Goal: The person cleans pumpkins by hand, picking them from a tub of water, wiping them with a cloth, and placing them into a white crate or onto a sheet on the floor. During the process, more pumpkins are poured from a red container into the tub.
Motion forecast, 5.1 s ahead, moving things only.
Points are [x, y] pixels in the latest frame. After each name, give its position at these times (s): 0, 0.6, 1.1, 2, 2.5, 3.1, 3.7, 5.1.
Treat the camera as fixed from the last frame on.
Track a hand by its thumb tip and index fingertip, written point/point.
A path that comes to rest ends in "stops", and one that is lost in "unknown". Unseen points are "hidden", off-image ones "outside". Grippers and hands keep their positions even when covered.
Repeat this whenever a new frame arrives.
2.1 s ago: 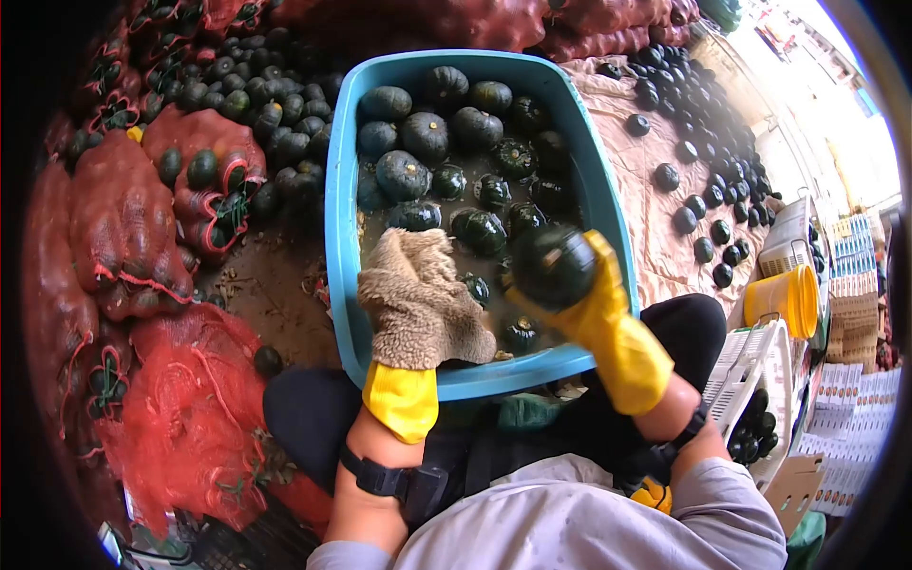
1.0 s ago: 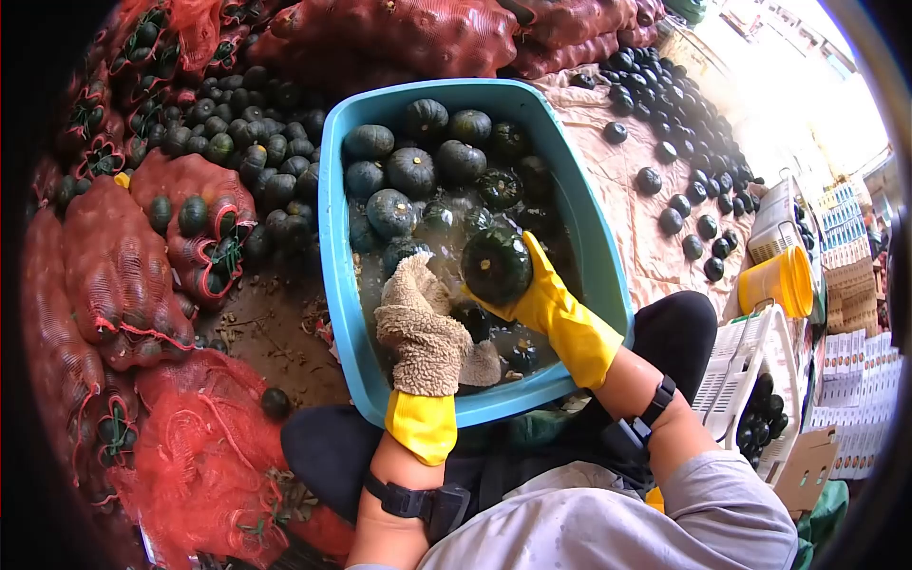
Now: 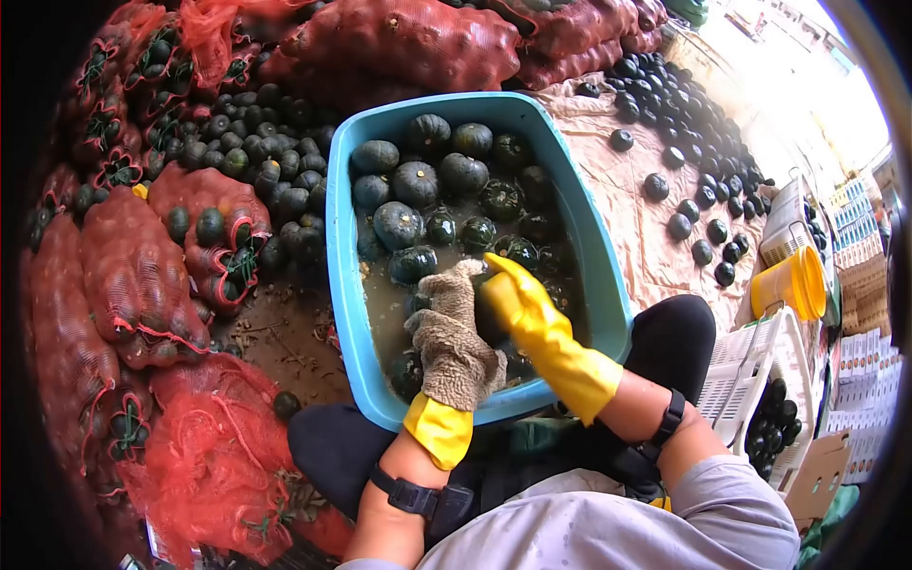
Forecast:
beige fuzzy cloth: [456, 339] [425, 332] [426, 339] [442, 345] [431, 340] [409, 348] [409, 346] [429, 326]
dark green pumpkin: [493, 306] [480, 322] [479, 328] [474, 298] [494, 325] hidden hidden hidden
dark green pumpkin: hidden hidden hidden hidden hidden hidden [456, 290] [471, 317]
left hand: [507, 328]/[479, 268] [492, 315]/[470, 270] [486, 321]/[474, 281] [505, 317]/[473, 267] [468, 315]/[445, 293] [376, 278]/[394, 280] [385, 275]/[397, 278] [479, 288]/[458, 268]
right hand: [479, 308]/[482, 275] [484, 326]/[477, 273] [488, 334]/[474, 284] [483, 290]/[504, 255] [522, 279]/[472, 297] [460, 308]/[460, 269] [441, 311]/[457, 272] [457, 329]/[465, 277]

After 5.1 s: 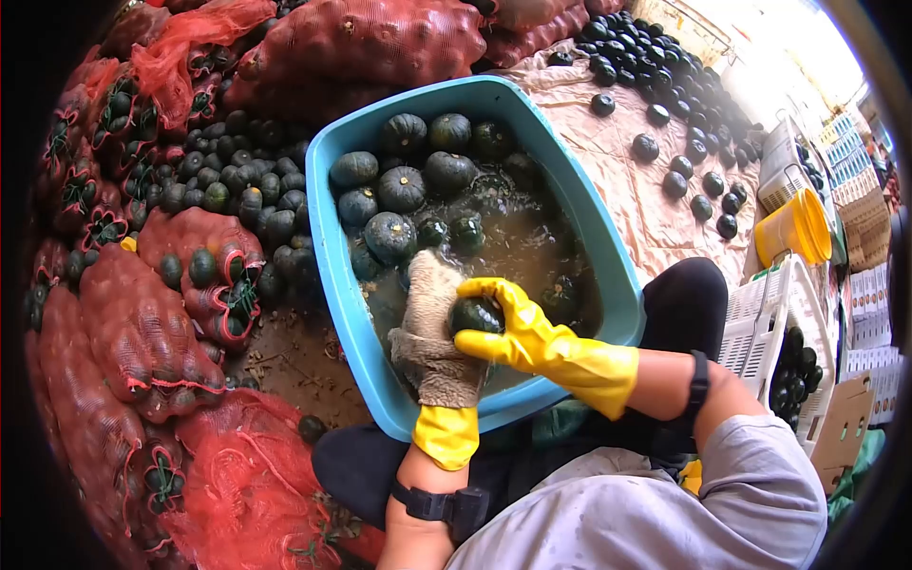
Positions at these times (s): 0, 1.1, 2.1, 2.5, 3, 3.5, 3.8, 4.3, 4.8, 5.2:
beige fuzzy cloth: [436, 335] [461, 351] [434, 349] [432, 352] [457, 346] [423, 354] [430, 345] [433, 342] [452, 342] [478, 354]
dark green pumpkin: [477, 319] [487, 309] [484, 326] [480, 327] [488, 308] [627, 147] hidden hidden hidden hidden
dark green pumpkin: hidden hidden hidden hidden [552, 295] [552, 295] [550, 292] [515, 301] [496, 316] [504, 316]
left hand: [480, 288]/[455, 270] [534, 323]/[483, 269] [511, 328]/[477, 277] [495, 312]/[469, 276] [511, 307]/[477, 272] [433, 297]/[422, 286] [421, 283]/[426, 276] [470, 304]/[444, 282] [482, 310]/[483, 265] [545, 323]/[514, 281]
right hand: [464, 336]/[464, 280] [486, 317]/[478, 264] [490, 361]/[463, 295] [482, 358]/[469, 284] [478, 321]/[488, 274] [594, 187]/[555, 194] [551, 314]/[552, 272] [503, 298]/[482, 269] [483, 334]/[489, 276] [480, 314]/[477, 285]

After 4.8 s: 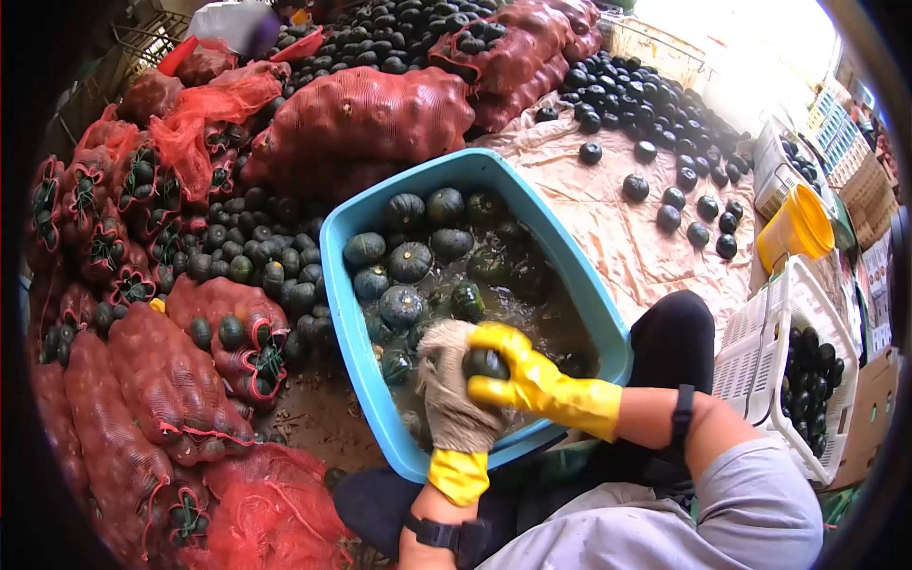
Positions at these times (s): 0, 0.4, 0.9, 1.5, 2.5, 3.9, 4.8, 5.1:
beige fuzzy cloth: [453, 392] [467, 398] [444, 405] [458, 400] [431, 400] [444, 396] [441, 402] [459, 403]
striped green pumpkin: hidden hidden hidden hidden hidden [473, 393] [477, 385] [478, 367]
left hand: [478, 363]/[475, 324] [525, 368]/[495, 334] [511, 389]/[471, 352] [506, 365]/[474, 344] [436, 342]/[434, 335] [494, 364]/[496, 350] [493, 373]/[464, 350] [496, 367]/[466, 341]
right hand: [477, 382]/[478, 332] [470, 366]/[468, 341] [477, 396]/[465, 349] [473, 366]/[482, 332] [501, 374]/[471, 368] [461, 405]/[462, 363] [475, 406]/[457, 358] [478, 372]/[477, 352]

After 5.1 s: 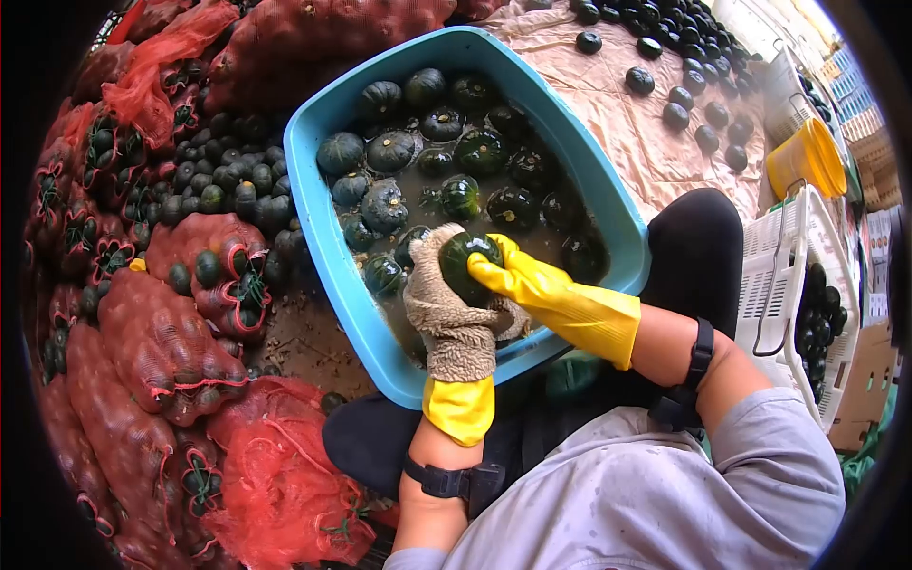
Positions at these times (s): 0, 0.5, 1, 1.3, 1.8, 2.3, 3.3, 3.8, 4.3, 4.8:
striped green pumpkin: [472, 266] [472, 275] [475, 264] [492, 274] [879, 257] hidden hidden hidden hidden hidden
dark green pumpkin: hidden hidden hidden hidden hidden hidden [480, 279] [479, 288] [466, 282] [465, 254]
left hand: [493, 265]/[456, 235] [473, 259]/[458, 238] [486, 255]/[471, 229] [443, 244]/[453, 239] [427, 243]/[427, 230] [441, 243]/[446, 228] [506, 250]/[487, 237] [515, 286]/[480, 246] [463, 256]/[461, 238] [485, 243]/[452, 227]
right hand: [472, 272]/[470, 248] [474, 302]/[452, 241] [461, 272]/[470, 227] [506, 224]/[467, 248] [801, 154]/[792, 131] [533, 244]/[535, 215] [466, 268]/[458, 247] [475, 306]/[462, 259] [467, 286]/[453, 246] [466, 249]/[473, 212]

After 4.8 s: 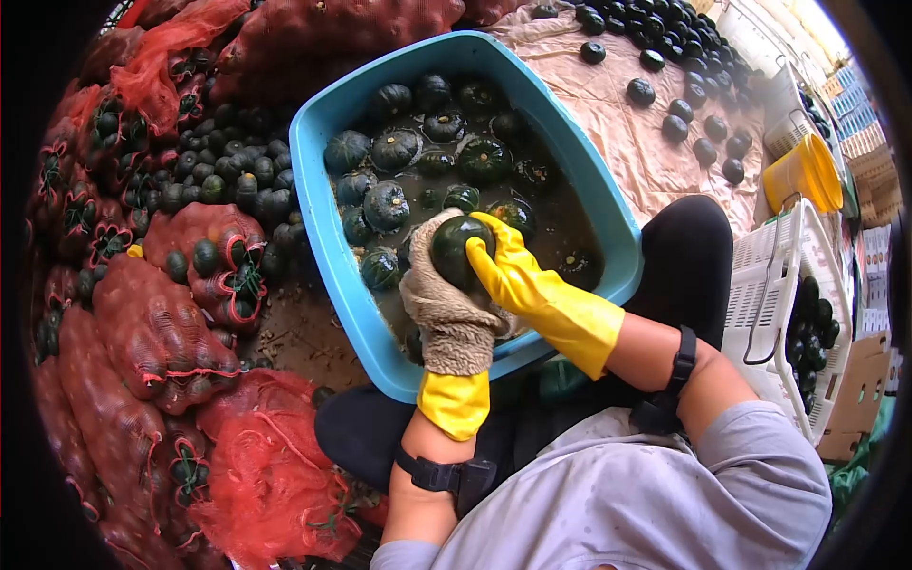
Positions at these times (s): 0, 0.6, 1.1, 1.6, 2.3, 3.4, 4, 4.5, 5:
dark green pumpkin: [463, 251] [497, 273] [585, 193] [668, 116] hidden hidden hidden hidden hidden
left hand: [484, 241]/[452, 224] [438, 237]/[458, 245] [416, 239]/[423, 226] [480, 262]/[434, 233] [494, 290]/[462, 245] [499, 261]/[472, 224] [504, 278]/[468, 238] [480, 269]/[452, 244] [487, 277]/[454, 245]
right hand: [464, 247]/[473, 211] [506, 255]/[473, 254] [558, 245]/[533, 201] [653, 128]/[672, 104] [516, 315]/[498, 280] [472, 246]/[465, 222] [474, 298]/[457, 248] [466, 256]/[460, 238] [466, 260]/[469, 234]

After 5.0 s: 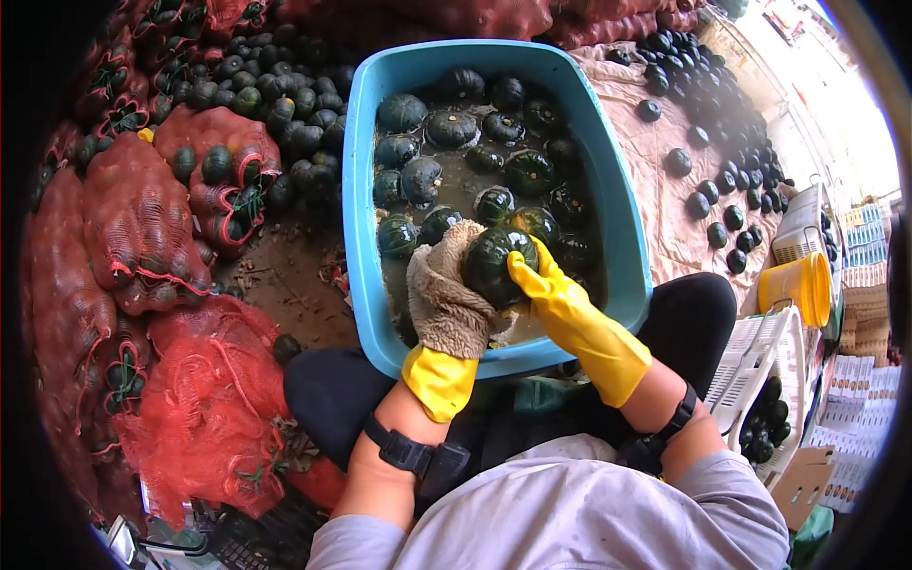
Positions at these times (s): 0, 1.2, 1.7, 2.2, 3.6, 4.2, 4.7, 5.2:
beige fuzzy cloth: [449, 296] [434, 279] [452, 284] [467, 293] [458, 289] [466, 292] [446, 290] [473, 288]
dark green pumpkin: [500, 265] [595, 202] [816, 427] hidden hidden hidden hidden hidden
dark green pumpkin: hidden hidden hidden hidden [503, 279] [504, 272] [496, 275] [511, 247]
left hand: [515, 278]/[495, 238] [434, 221]/[444, 211] [465, 235]/[469, 220] [497, 258]/[492, 226] [517, 270]/[505, 229] [526, 264]/[509, 228] [503, 252]/[502, 229] [491, 258]/[482, 220]
right hand: [507, 256]/[507, 233] [606, 201]/[597, 183] [821, 285]/[817, 265] [537, 310]/[537, 271] [500, 297]/[495, 247] [491, 289]/[497, 233] [487, 294]/[494, 234] [503, 260]/[521, 227]

